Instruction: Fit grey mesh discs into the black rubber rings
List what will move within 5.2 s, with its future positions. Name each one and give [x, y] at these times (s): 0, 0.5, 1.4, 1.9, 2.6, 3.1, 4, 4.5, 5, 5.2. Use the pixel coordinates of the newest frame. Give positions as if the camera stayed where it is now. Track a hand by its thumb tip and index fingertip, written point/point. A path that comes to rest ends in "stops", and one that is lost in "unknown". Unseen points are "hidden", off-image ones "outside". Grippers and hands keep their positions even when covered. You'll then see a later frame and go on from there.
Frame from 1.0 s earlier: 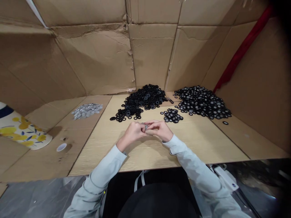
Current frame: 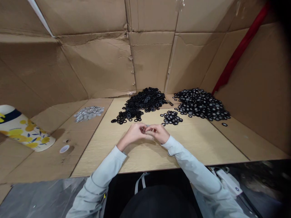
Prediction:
right hand: [146, 132]/[144, 133] [147, 138]/[146, 138] [148, 128]/[146, 130] [147, 132]/[143, 131] [146, 132]/[140, 125] [145, 134]/[142, 128] [146, 131]/[147, 132] [145, 133]/[146, 133] [145, 134]/[146, 134] [145, 132]/[145, 131]

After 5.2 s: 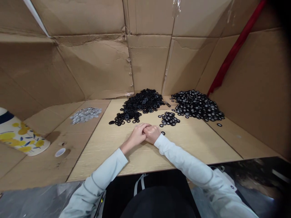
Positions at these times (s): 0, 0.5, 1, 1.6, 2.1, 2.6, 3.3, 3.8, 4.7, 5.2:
left hand: [146, 134]/[152, 128] [149, 128]/[148, 126] [131, 127]/[133, 129] [145, 126]/[148, 123] [155, 140]/[153, 130] [157, 140]/[152, 137] [147, 128]/[144, 123] [147, 127]/[146, 124] [148, 136]/[150, 134] [148, 133]/[152, 133]
right hand: [144, 133]/[143, 132] [148, 128]/[149, 129] [155, 127]/[149, 129] [146, 124]/[147, 127] [152, 134]/[140, 126] [153, 136]/[143, 128] [147, 126]/[148, 128] [147, 121]/[144, 121] [146, 124]/[147, 127] [155, 116]/[148, 119]

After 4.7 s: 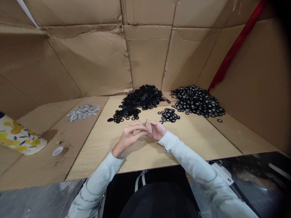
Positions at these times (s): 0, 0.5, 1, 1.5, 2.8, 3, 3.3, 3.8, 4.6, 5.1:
left hand: [148, 133]/[150, 132] [147, 130]/[151, 131] [144, 127]/[149, 125] [139, 125]/[146, 123] [146, 126]/[149, 124] [145, 120]/[148, 117] [145, 121]/[150, 121] [153, 129]/[154, 126] [152, 130]/[155, 127] [151, 119]/[153, 118]
right hand: [146, 121]/[147, 124] [154, 113]/[148, 116] [150, 124]/[148, 120] [151, 133]/[144, 119] [146, 125]/[148, 123] [144, 128]/[146, 126] [148, 120]/[150, 121] [150, 118]/[151, 118] [153, 115]/[155, 115] [147, 125]/[149, 121]

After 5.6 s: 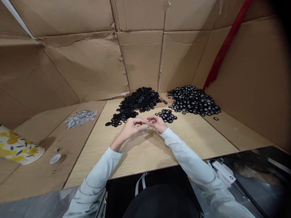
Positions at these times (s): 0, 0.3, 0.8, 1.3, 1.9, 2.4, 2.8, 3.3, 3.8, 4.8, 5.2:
left hand: [149, 126]/[150, 125] [151, 127]/[153, 126] [149, 125]/[151, 122] [147, 129]/[148, 124] [148, 126]/[148, 124] [146, 126]/[148, 122] [151, 125]/[154, 123] [149, 127]/[150, 123] [143, 126]/[145, 122] [139, 120]/[143, 121] [137, 117]/[146, 122]
right hand: [145, 125]/[147, 120] [143, 129]/[144, 124] [143, 133]/[143, 115] [144, 129]/[145, 121] [143, 134]/[143, 118] [146, 125]/[144, 117] [148, 119]/[146, 117] [145, 121]/[147, 117] [145, 120]/[147, 119] [143, 121]/[143, 122] [145, 121]/[146, 124]

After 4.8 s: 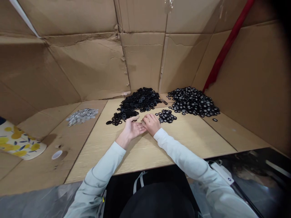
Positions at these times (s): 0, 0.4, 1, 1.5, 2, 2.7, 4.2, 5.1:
grey mesh disc: hidden hidden hidden hidden [138, 126] [140, 124] hidden [164, 122]
left hand: [139, 119]/[143, 120] [137, 116]/[146, 121] [121, 117]/[124, 115] [119, 120]/[122, 122] [122, 122]/[126, 123] [124, 117]/[125, 115] [137, 119]/[136, 118] [141, 123]/[140, 121]
right hand: [143, 120]/[143, 122] [145, 120]/[145, 123] [156, 117]/[152, 115] [139, 130]/[140, 129] [140, 130]/[139, 130] [139, 127]/[139, 124] unknown

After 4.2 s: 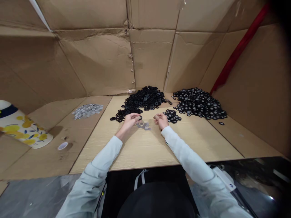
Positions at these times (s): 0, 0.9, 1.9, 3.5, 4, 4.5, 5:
black rubber ring: [140, 117] [144, 120] [149, 124] [145, 120] [145, 118] [143, 116] [143, 116]
grey mesh disc: hidden [168, 121] [154, 124] hidden [147, 118] [143, 116] [144, 116]
black rubber ring: [163, 130] [163, 130] [152, 130] [143, 133] stops
left hand: [141, 117]/[140, 116] [145, 121]/[144, 119] [153, 128]/[153, 122] [146, 121]/[148, 119] [147, 119]/[147, 116] [144, 117]/[144, 114] [145, 118]/[144, 113]

